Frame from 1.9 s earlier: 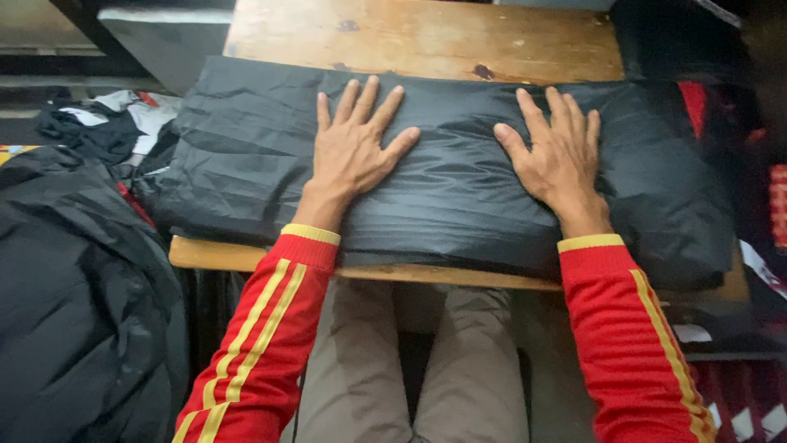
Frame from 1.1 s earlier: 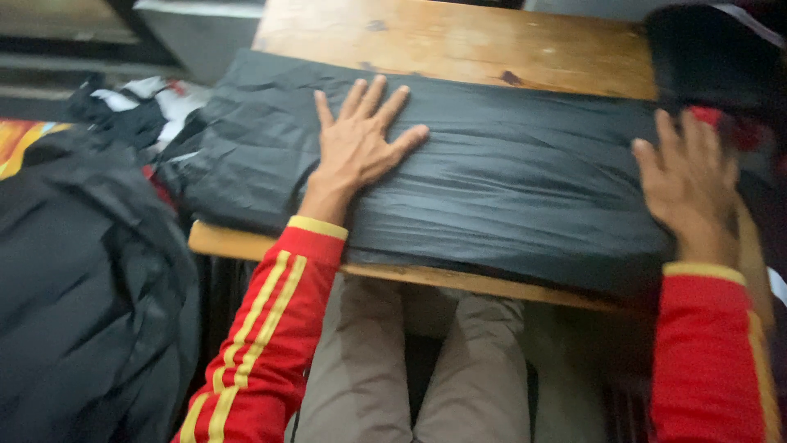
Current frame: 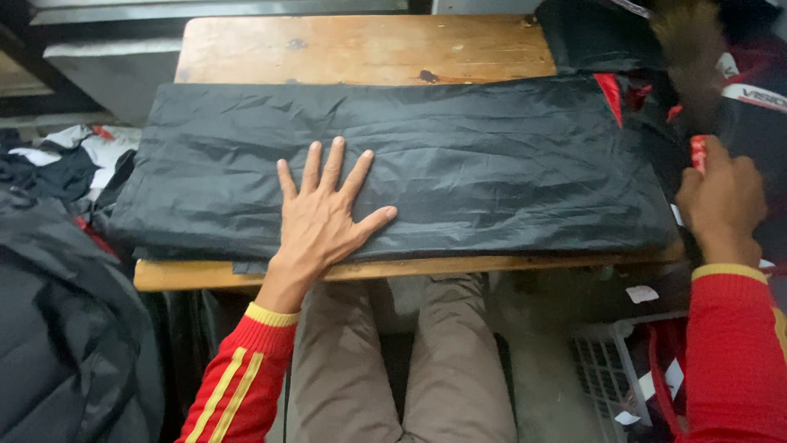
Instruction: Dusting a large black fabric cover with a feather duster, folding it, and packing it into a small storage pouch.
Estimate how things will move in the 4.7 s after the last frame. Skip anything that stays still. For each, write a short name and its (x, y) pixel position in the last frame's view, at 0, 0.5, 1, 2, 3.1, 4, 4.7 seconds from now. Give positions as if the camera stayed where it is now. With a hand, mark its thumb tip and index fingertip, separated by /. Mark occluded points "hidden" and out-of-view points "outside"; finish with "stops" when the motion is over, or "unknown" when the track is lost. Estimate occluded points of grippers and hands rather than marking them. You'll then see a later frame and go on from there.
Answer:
black fabric cover with red patch: (400, 170) (405, 170) (404, 170) (418, 170) (402, 177) (410, 178) (413, 177)
feather duster with red handle: (694, 92) (518, 126) (556, 150) (590, 175) (226, 211) hidden hidden
left hand: (391, 214)/(369, 152) (401, 248)/(366, 152) (406, 245)/(369, 151) (398, 304)/(371, 236) (365, 295)/(356, 248) (278, 265)/(274, 246) (261, 241)/(257, 254)
right hand: (691, 173)/(708, 143) (531, 237)/(528, 221) (609, 257)/(603, 220) (599, 298)/(617, 255) (293, 316)/(296, 291) unknown

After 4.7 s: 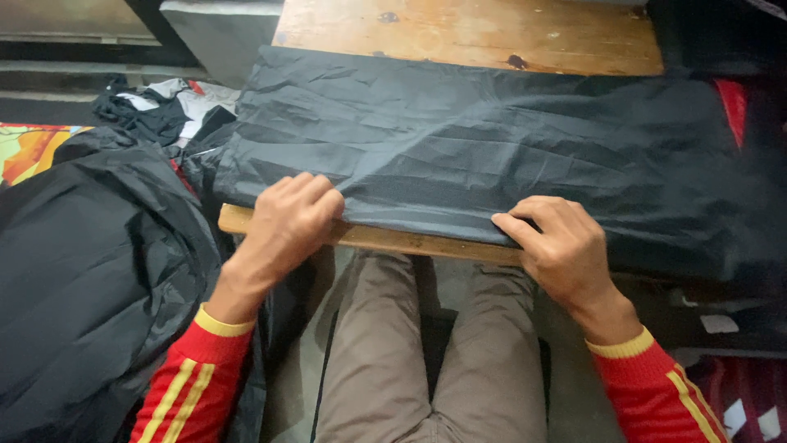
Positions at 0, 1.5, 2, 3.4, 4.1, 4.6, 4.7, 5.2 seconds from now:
black fabric cover with red patch: (492, 162) (493, 170) (483, 160) (500, 172) (483, 165) (510, 176) (509, 170) (510, 168)
left hand: (335, 204)/(331, 215) (542, 123)/(533, 84) (315, 75)/(283, 52) (323, 74)/(290, 53) (312, 80)/(278, 66) (319, 76)/(286, 58) stops
right hand: (513, 232)/(500, 219) (571, 114)/(592, 82) (570, 115)/(590, 80) (646, 118)/(687, 84) (567, 100)/(606, 58) (481, 138)/(511, 94) (543, 119)/(581, 90) (607, 127)/(658, 79)

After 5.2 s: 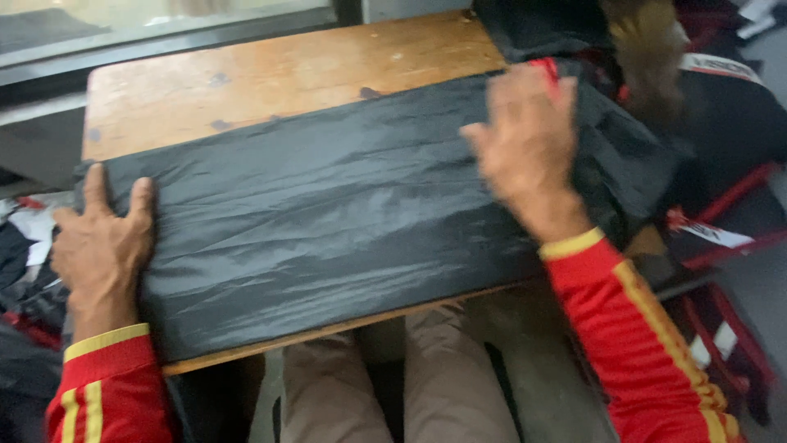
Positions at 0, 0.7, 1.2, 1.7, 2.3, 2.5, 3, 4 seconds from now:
black fabric cover with red patch: (393, 203) (383, 201) (385, 196) (369, 193) (376, 196) (378, 197) (386, 200) (388, 199)
left hand: (144, 179)/(95, 168) (142, 181)/(94, 171) (133, 181)/(87, 167) (130, 180)/(85, 169) (129, 180)/(85, 171) (131, 179)/(88, 168) (129, 179)/(88, 165) (452, 142)/(414, 109)
right hand: (465, 140)/(491, 86) (530, 199)/(553, 152) (236, 310)/(262, 222) (486, 201)/(524, 154) (232, 235)/(238, 162) (319, 157)/(342, 113) (490, 98)/(513, 66) (488, 102)/(514, 70)

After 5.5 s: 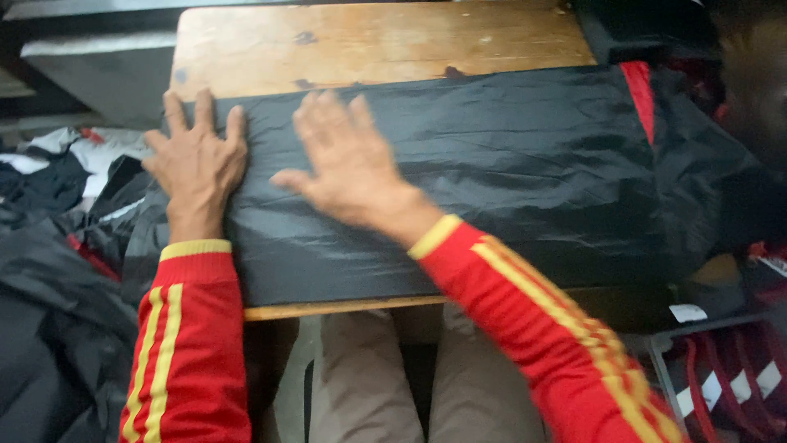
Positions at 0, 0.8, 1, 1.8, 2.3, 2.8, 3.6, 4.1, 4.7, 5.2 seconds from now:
black fabric cover with red patch: (455, 187) (446, 185) (459, 189) (474, 196) (478, 233) (465, 230) (472, 232) (466, 266) (461, 238) (442, 210)
left hand: (236, 109)/(206, 91) (235, 109)/(201, 86) (261, 164)/(220, 98) (273, 307)/(297, 283) (185, 315)/(216, 298) (284, 362)/(274, 319) (234, 341)/(238, 313) (155, 356)/(181, 321) (142, 96)/(112, 89) (252, 132)/(233, 111)
right hand: (287, 173)/(307, 109) (582, 110)/(617, 75) (615, 163)/(634, 113) (651, 291)/(659, 257) (729, 305)/(715, 275) (643, 326)/(646, 275) (655, 318)/(636, 278) (663, 297)/(669, 257) outside/(775, 108) (602, 146)/(608, 88)

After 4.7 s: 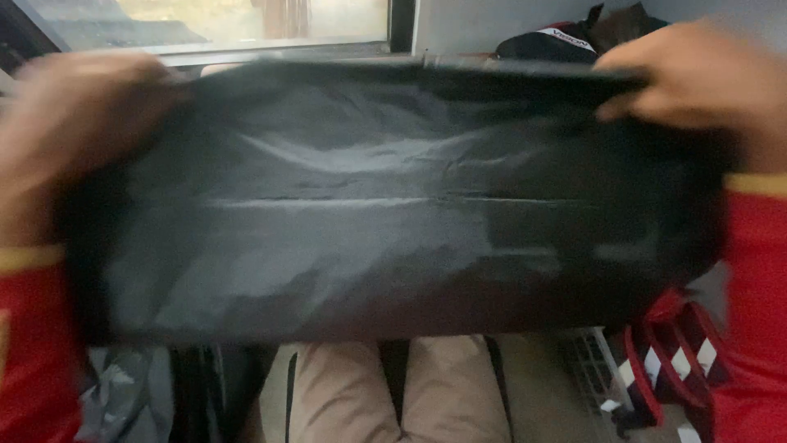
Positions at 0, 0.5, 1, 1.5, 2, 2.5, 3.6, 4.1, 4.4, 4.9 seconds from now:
left hand: (179, 100)/(159, 97) (251, 143)/(238, 129) (304, 295)/(306, 213) (265, 303)/(270, 224) (138, 287)/(132, 215) (144, 239)/(175, 197) (163, 202)/(152, 226) (319, 163)/(310, 147) (324, 158)/(307, 168) (262, 151)/(248, 166)
right hand: (613, 116)/(602, 105) (518, 148)/(511, 104) (492, 279)/(501, 219) (578, 268)/(563, 219) (609, 276)/(629, 204) (603, 256)/(588, 199) (584, 194)/(588, 197) (568, 178)/(601, 171) (484, 160)/(494, 123) (462, 166)/(479, 161)

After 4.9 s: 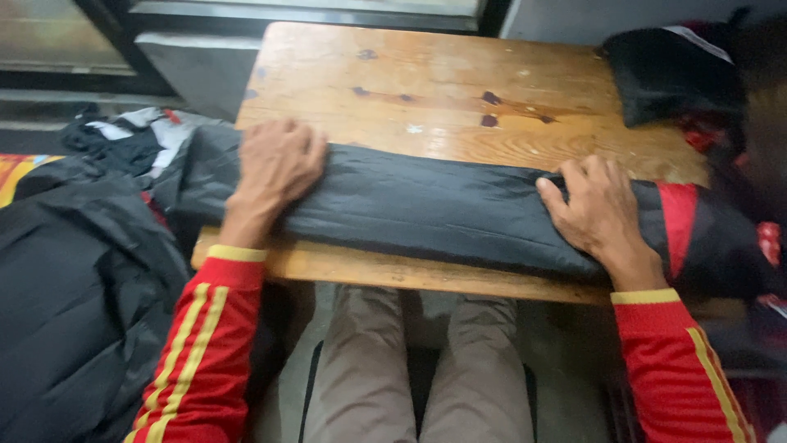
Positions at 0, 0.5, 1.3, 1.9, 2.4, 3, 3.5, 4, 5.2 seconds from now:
black fabric cover with red patch: (449, 213) (452, 223) (488, 220) (484, 214) (488, 222) (481, 237) (494, 233) (497, 230) (489, 226)
left hand: (322, 134)/(304, 147) (232, 132)/(211, 163) (184, 158)/(173, 129) (219, 200)/(207, 185) (393, 132)/(377, 145) (396, 152)/(374, 169) (391, 158)/(358, 186) (392, 158)/(357, 182) (414, 155)/(385, 175)
right hand: (543, 183)/(563, 179) (556, 187)/(581, 186) (587, 160)/(620, 179) (600, 165)/(615, 190) (608, 164)/(619, 193) (590, 167)/(607, 183) (494, 160)/(509, 193) (605, 152)/(619, 185) (502, 170)/(521, 184)

